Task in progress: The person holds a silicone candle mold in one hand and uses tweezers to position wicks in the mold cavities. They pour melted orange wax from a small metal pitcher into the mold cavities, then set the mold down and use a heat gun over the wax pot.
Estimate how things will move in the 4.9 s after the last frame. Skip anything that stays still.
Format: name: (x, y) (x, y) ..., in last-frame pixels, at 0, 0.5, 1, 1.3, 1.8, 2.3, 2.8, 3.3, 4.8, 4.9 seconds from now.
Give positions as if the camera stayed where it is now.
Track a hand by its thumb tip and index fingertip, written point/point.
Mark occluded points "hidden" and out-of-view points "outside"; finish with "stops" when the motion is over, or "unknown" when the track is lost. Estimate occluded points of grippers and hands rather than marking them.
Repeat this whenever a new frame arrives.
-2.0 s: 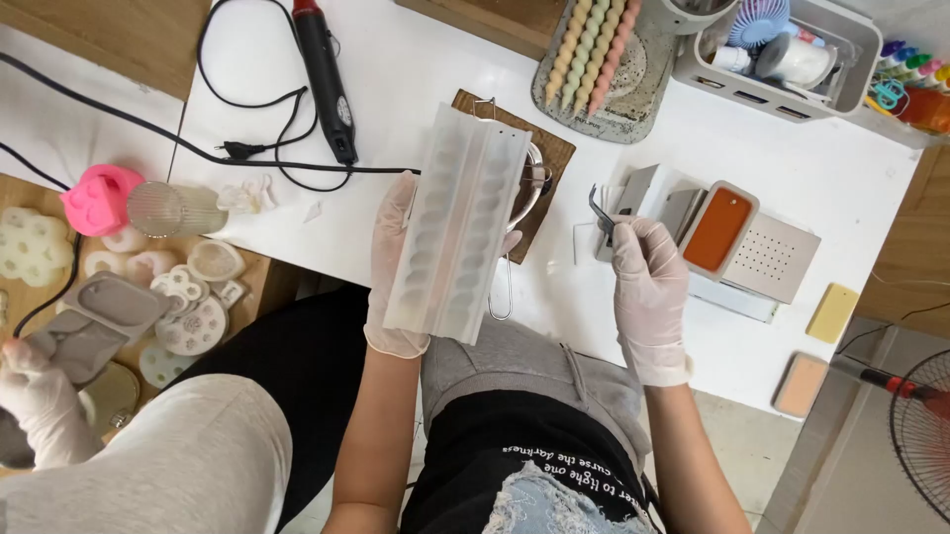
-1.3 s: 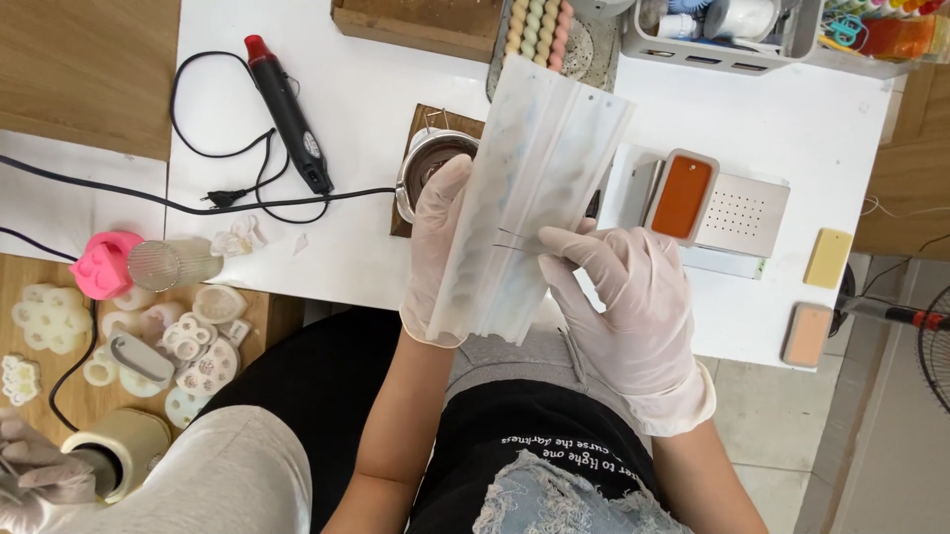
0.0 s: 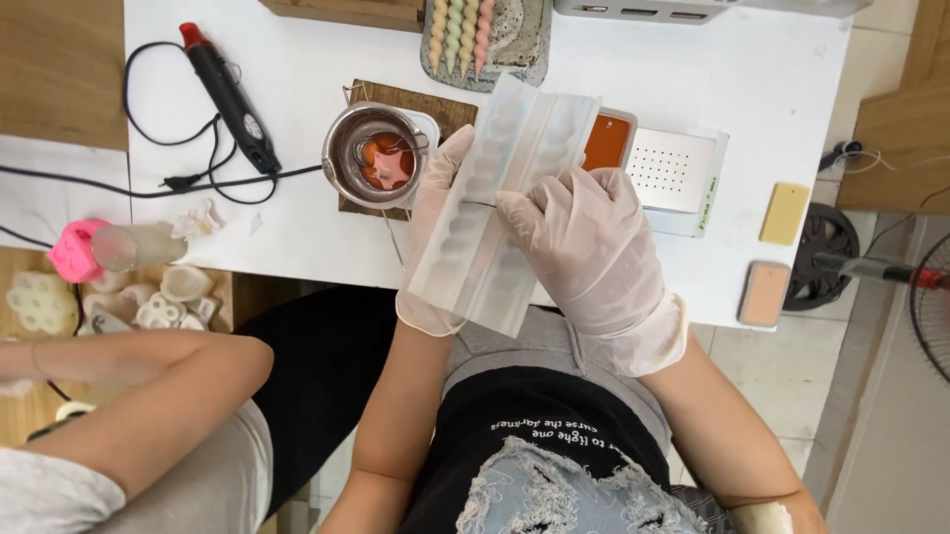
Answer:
translucent silicone spiral candle mold: (502, 205) (526, 248) (526, 255) (482, 235) (432, 219) (433, 212) (297, 234) (304, 234) (308, 224) (310, 223)
curved metal tweezers: (490, 206) (523, 243) (530, 250) (478, 225) (420, 204) (415, 191) (465, 162) (445, 175) (461, 186) (451, 183)
left hand: (463, 137)/(512, 126) (471, 186)/(513, 169) (476, 196)/(518, 180) (439, 174)/(486, 163) (391, 153)/(429, 136) (393, 150)/(416, 135) (237, 209)/(275, 169) (246, 207)/(288, 169) (250, 195)/(296, 158) (247, 194)/(294, 156)
right hand: (520, 213)/(513, 202) (556, 244)/(542, 228) (560, 247)/(547, 233) (516, 231)/(494, 210) (451, 216)/(427, 187) (448, 204)/(427, 176) (458, 164)/(468, 157) (447, 174)/(466, 173) (461, 195)/(467, 186) (457, 184)/(458, 179)

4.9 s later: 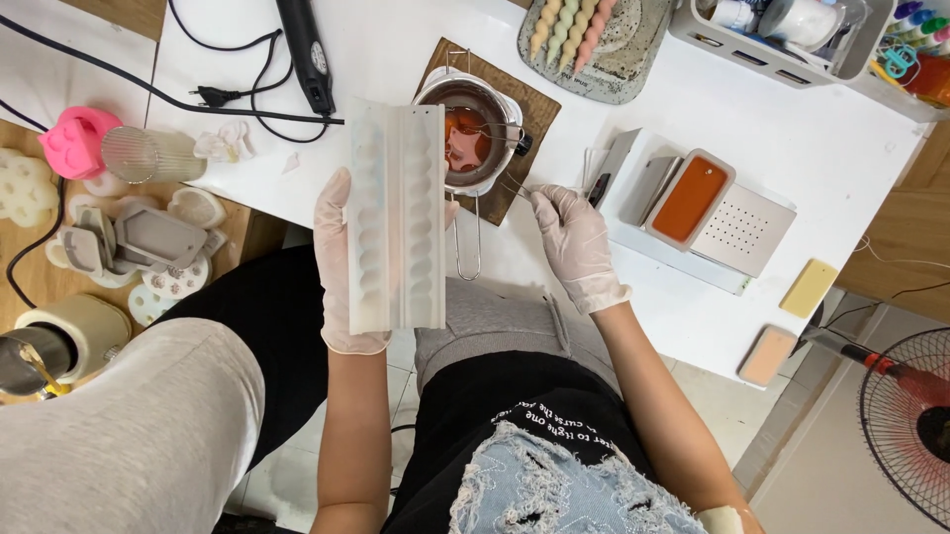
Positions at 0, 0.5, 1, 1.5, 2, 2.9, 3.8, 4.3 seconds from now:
translucent silicone spiral candle mold: (398, 215) (396, 215) (395, 215) (396, 214) (480, 207) (565, 221) (545, 231) (538, 235)
curved metal tweezers: (525, 193) (514, 187) (515, 191) (520, 190) (570, 195) (571, 181) (552, 182) (544, 187)
left hand: (342, 171)/(396, 137) (341, 171)/(397, 140) (342, 170)/(392, 139) (344, 168)/(396, 136) (440, 149)/(504, 134) (530, 160)/(573, 146) (512, 170)/(553, 167) (515, 167)/(547, 130)
right hand: (534, 198)/(532, 190) (511, 193)/(517, 182) (512, 197)/(521, 191) (521, 201)/(531, 198) (572, 211)/(577, 172) (578, 201)/(584, 175) (562, 205)/(565, 176) (564, 209)/(560, 181)

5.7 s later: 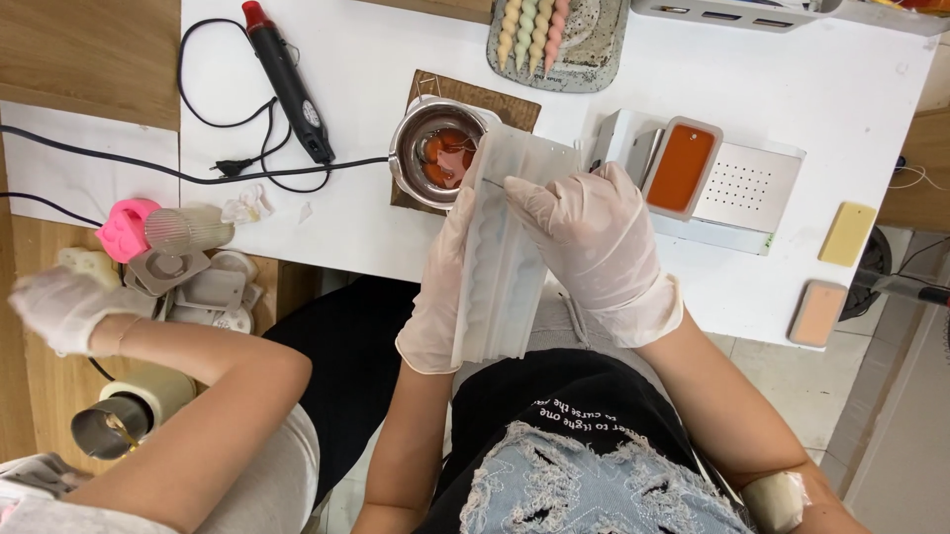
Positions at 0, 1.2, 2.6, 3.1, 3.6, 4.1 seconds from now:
curved metal tweezers: (500, 185) (500, 166) (507, 161) (520, 175) (520, 163) (527, 163)
left hand: (467, 191)/(503, 162) (461, 189)/(495, 167) (464, 183)/(491, 147) (461, 178)/(497, 147) (494, 199)/(510, 150) (492, 204)/(510, 167)
right hand: (523, 199)/(509, 179) (529, 186)/(514, 158) (529, 180)/(516, 135) (536, 191)/(532, 148) (535, 178)/(534, 156) (545, 184)/(538, 145)

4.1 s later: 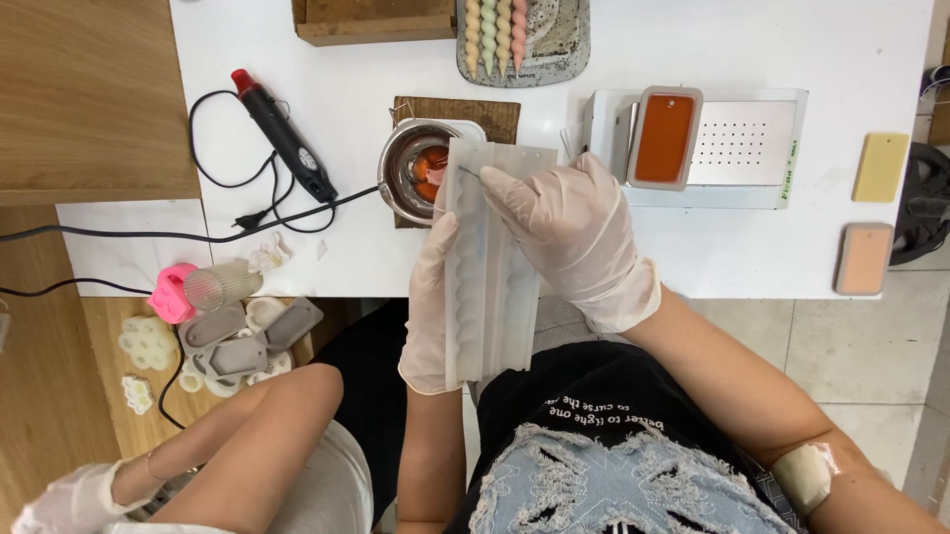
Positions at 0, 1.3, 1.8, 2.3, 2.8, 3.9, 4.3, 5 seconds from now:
translucent silicone spiral candle mold: (494, 261) (458, 273) (442, 270) (438, 269) (442, 270) (403, 285) (398, 298) (411, 338)
curved metal tweezers: (477, 175) (451, 176) (440, 174) (443, 178) (436, 173) (475, 166) (494, 161) (440, 128)
left hand: (453, 220)/(473, 179) (422, 228)/(434, 177) (416, 227)/(415, 187) (411, 227)/(409, 190) (414, 231)/(416, 191) (361, 249)/(360, 210) (347, 270)/(348, 228) (355, 321)/(376, 286)
right hand: (503, 190)/(479, 157) (476, 184)/(466, 171) (440, 182)/(457, 188) (449, 188)/(455, 186) (442, 182)/(450, 177) (479, 179)/(481, 163) (489, 172)/(491, 162) (444, 133)/(448, 119)

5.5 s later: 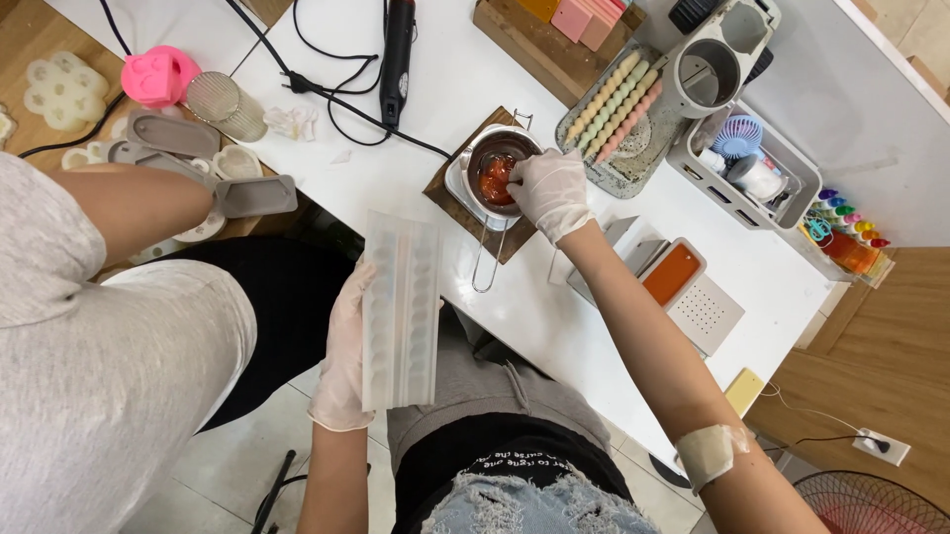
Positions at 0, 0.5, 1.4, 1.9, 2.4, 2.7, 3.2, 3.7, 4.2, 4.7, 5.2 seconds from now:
translucent silicone spiral candle mold: (401, 311) (413, 290) (449, 237) (497, 206) (573, 162) (629, 137) (618, 201) (591, 207) (591, 208) (596, 199) (597, 171)
curved metal tweezers: (512, 178) (558, 180) (557, 189) (540, 216) (615, 244) (663, 249) (694, 258) (689, 251) (708, 230) (669, 141) (643, 189)
left hand: (374, 263)/(396, 241) (383, 243)/(419, 229) (420, 189)/(473, 184) (468, 156)/(535, 153) (535, 108)/(615, 112) (585, 81)/(670, 58) (579, 149)/(645, 102) (541, 172)/(585, 151) (533, 178)/(574, 164) (589, 184)/(596, 176) (574, 158)/(612, 151)
right hand: (511, 186)/(515, 181) (551, 185)/(555, 174) (555, 196)/(563, 188) (544, 232)/(544, 205) (611, 260)/(617, 233) (652, 262)/(669, 227) (686, 268)/(689, 242) (691, 270)/(688, 256) (709, 248)/(710, 232) (666, 154)/(671, 130) (713, 164)/(659, 176)

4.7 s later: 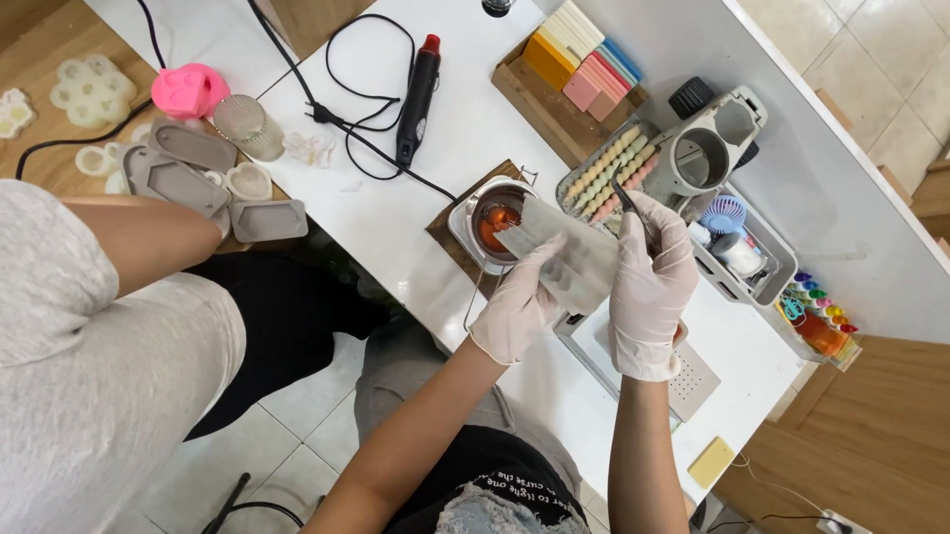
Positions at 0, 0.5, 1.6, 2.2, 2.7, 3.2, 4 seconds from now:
translucent silicone spiral candle mold: (564, 255) (568, 230) (559, 205) (554, 213) (549, 210) (564, 215) (744, 162)
curved metal tweezers: (631, 209) (606, 250) (614, 237) (618, 244) (628, 245) (652, 252) (853, 295)
left hand: (559, 240)/(567, 234) (548, 215)/(584, 214) (481, 222)/(472, 183) (515, 207)/(509, 172) (514, 205)/(513, 164) (517, 205)/(499, 162) unknown
right hand: (627, 221)/(633, 200) (668, 236)/(622, 241) (581, 228)/(600, 251) (573, 235)/(588, 250) (572, 244)/(589, 259) (597, 249)/(603, 263) (823, 267)/(805, 232)

